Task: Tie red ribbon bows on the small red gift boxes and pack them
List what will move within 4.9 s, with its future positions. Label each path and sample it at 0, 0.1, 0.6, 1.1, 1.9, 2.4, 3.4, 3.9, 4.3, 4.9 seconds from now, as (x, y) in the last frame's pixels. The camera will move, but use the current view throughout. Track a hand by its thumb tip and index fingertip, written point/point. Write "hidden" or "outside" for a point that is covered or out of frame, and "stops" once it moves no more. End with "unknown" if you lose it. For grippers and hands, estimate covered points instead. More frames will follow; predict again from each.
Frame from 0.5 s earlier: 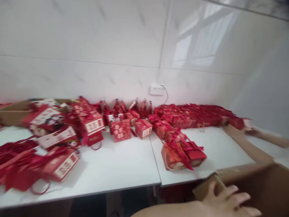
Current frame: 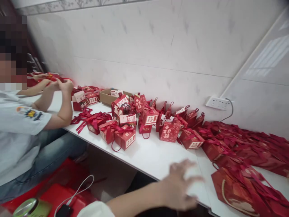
red gift box with gold characters and bow: (125, 137) (125, 137) (132, 140) (151, 157) (157, 159) (156, 158) (154, 160) (154, 157) (154, 156) (152, 158)
left hand: (191, 189)/(191, 173) (155, 157)/(152, 143) (131, 149)/(123, 134) (141, 151)/(142, 145) (145, 155)/(143, 161) (144, 149)/(142, 155) (149, 148)/(146, 151) (151, 146)/(147, 149) (147, 146)/(144, 150) (145, 145)/(143, 150)

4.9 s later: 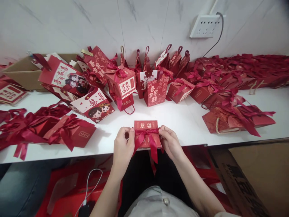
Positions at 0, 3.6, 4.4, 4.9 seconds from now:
red gift box with gold characters and bow: (77, 131) (81, 128) (147, 141) (148, 141)
left hand: (132, 129)/(132, 135) (84, 134)/(61, 127) (132, 137)/(131, 139) (136, 137)/(132, 147)
right hand: (158, 128)/(162, 136) (150, 168)/(143, 156) (157, 133)/(164, 143) (160, 133)/(165, 142)

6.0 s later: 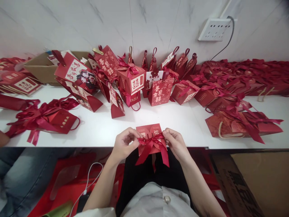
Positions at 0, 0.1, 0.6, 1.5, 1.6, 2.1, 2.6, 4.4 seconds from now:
left hand: (141, 139)/(139, 138) (141, 138)/(141, 137) (143, 138)/(141, 140) (143, 138)/(141, 134) (139, 136)/(136, 131) (139, 136)/(134, 145) (137, 136)/(135, 146) outside

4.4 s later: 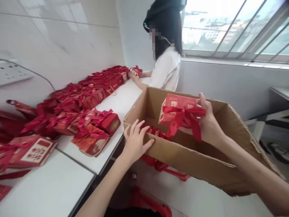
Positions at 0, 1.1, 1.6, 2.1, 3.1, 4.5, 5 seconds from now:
left hand: (150, 139)/(149, 130) (156, 142)/(151, 137) unknown

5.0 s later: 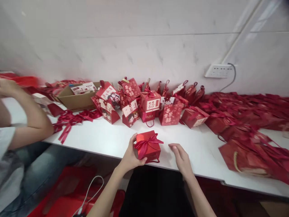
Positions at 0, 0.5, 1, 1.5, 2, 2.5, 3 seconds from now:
shiny red gift box with bow and red cord handle: (148, 146) (161, 150) (160, 152) (162, 148) (163, 147) (164, 150) (164, 149)
left hand: (144, 156)/(135, 134) (157, 161)/(148, 133) (152, 154)/(148, 163) (154, 151)/(149, 158) (154, 142)/(150, 149) (153, 143)/(150, 150) (166, 161)/(167, 162)
right hand: (173, 145)/(168, 147) (177, 143)/(174, 150) (174, 150)/(175, 157) (179, 146)/(179, 153) (174, 141)/(178, 149) (179, 150)/(177, 147) (167, 166)/(176, 135)

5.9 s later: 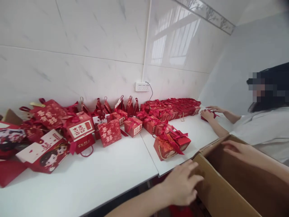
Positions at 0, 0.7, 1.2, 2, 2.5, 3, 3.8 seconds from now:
orange-red patterned gift box with gold rope handle: (166, 146) (158, 148) (104, 186) (102, 189) (78, 192) (64, 207) (79, 197)
left hand: (198, 193)/(202, 177) (123, 177)/(125, 167) (77, 191)/(86, 182) (78, 186)/(66, 206) (28, 152)/(32, 164) (70, 139)/(79, 129) (17, 167)/(13, 162)

